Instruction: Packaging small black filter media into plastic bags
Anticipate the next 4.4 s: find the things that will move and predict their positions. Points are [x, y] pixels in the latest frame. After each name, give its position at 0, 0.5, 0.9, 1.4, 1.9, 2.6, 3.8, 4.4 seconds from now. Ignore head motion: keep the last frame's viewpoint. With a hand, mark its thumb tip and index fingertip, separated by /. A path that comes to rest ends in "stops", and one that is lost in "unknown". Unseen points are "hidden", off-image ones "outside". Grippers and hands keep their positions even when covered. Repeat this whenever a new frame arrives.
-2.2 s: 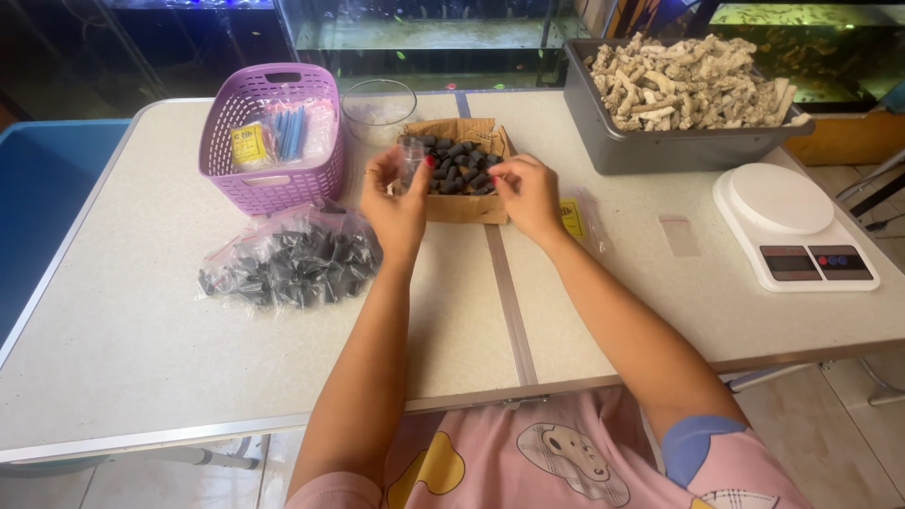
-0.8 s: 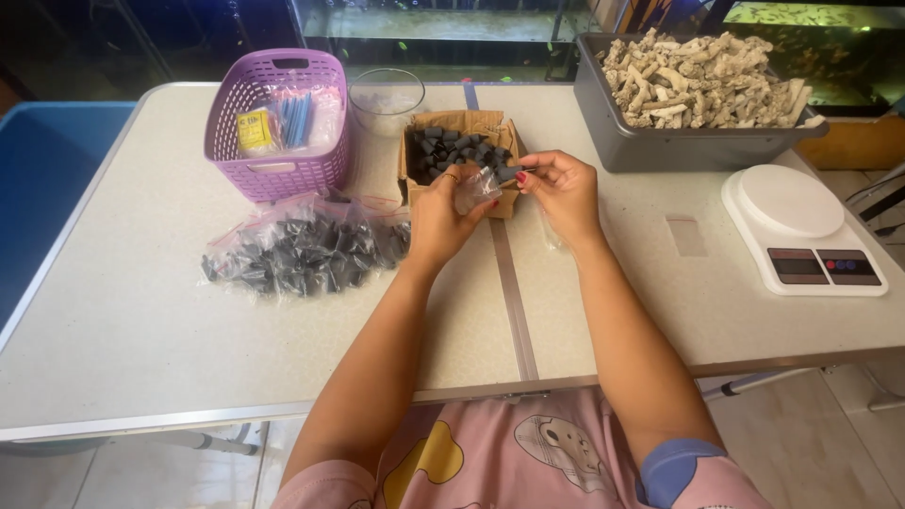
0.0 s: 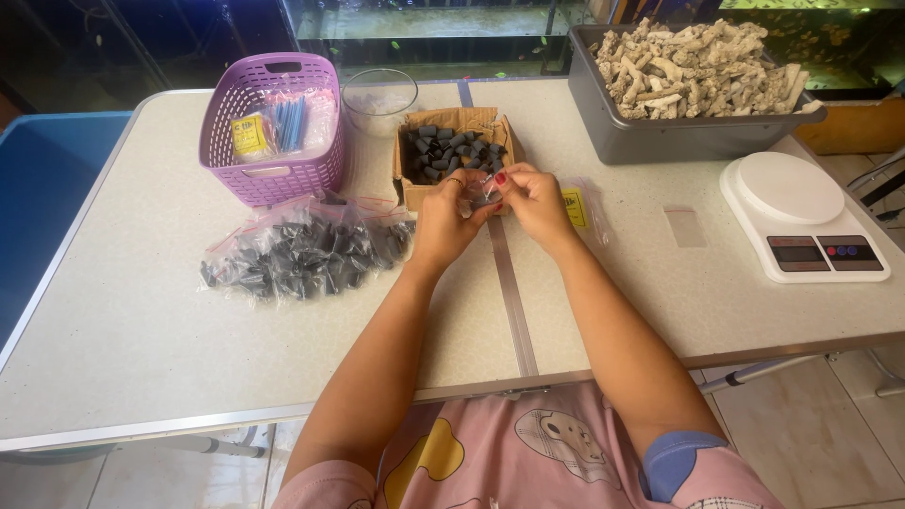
small clear zip bag: [482, 191] [480, 195] [504, 189] [495, 191] [484, 194] [488, 194] [481, 204] [480, 203]
black filter media piece: [479, 201] [490, 205] [498, 209] [496, 205] [480, 209] [485, 210] [478, 215] [477, 214]
left hand: [500, 209]/[486, 179] [498, 210]/[490, 182] [497, 198]/[488, 192] [490, 187]/[476, 182] [475, 178]/[476, 179] [480, 180]/[478, 181] stops
right hand: [495, 173]/[491, 195] [473, 201]/[474, 204] [503, 175]/[506, 174] [501, 182]/[508, 155] [495, 187]/[499, 177] [498, 182]/[500, 183] [482, 192]/[487, 191] [481, 191]/[484, 194]

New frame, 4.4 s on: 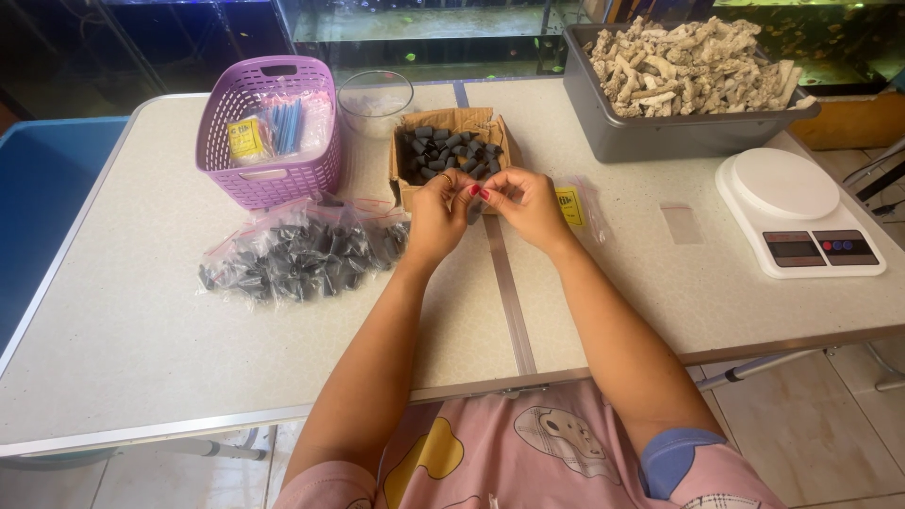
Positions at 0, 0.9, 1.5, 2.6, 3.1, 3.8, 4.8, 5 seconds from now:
small clear zip bag: hidden hidden hidden hidden hidden hidden [593, 183] [633, 159]
left hand: [478, 186]/[480, 190] [471, 179]/[472, 184] [500, 212]/[485, 201] [373, 206]/[336, 186] [385, 218]/[368, 184] [385, 230]/[357, 194] [572, 259]/[554, 221] [580, 260]/[562, 223]
right hand: [477, 190]/[480, 194] [480, 187]/[479, 187] [488, 177]/[487, 180] [537, 153]/[535, 155] [584, 153]/[581, 148] [611, 196]/[613, 190] [608, 188]/[605, 180] [640, 166]/[639, 156]

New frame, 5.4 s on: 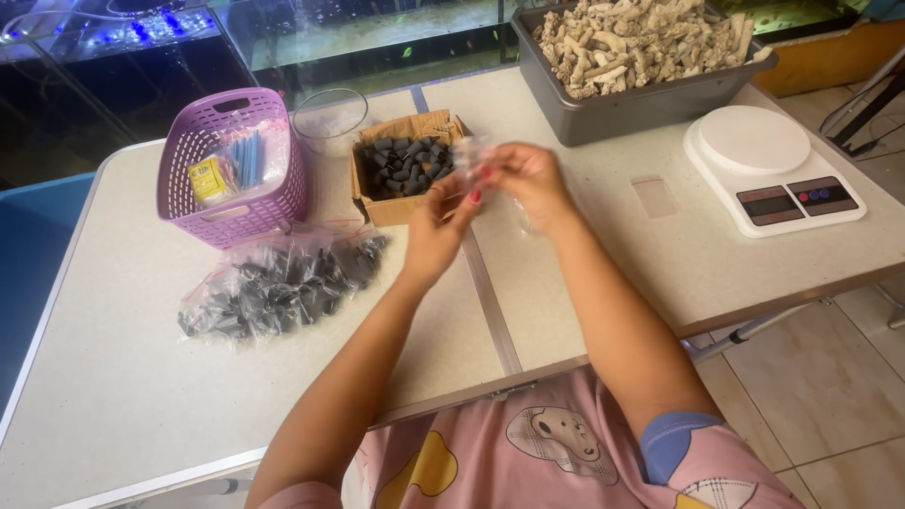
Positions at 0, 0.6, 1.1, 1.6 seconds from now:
small clear zip bag: [472, 164] [432, 206] [441, 207] [430, 203]
left hand: [484, 193]/[473, 179] [435, 206]/[433, 219] [458, 222]/[441, 212] [431, 204]/[423, 216]
right hand: [481, 170]/[486, 156] [434, 197]/[440, 200] [443, 196]/[448, 198] [423, 213]/[428, 203]

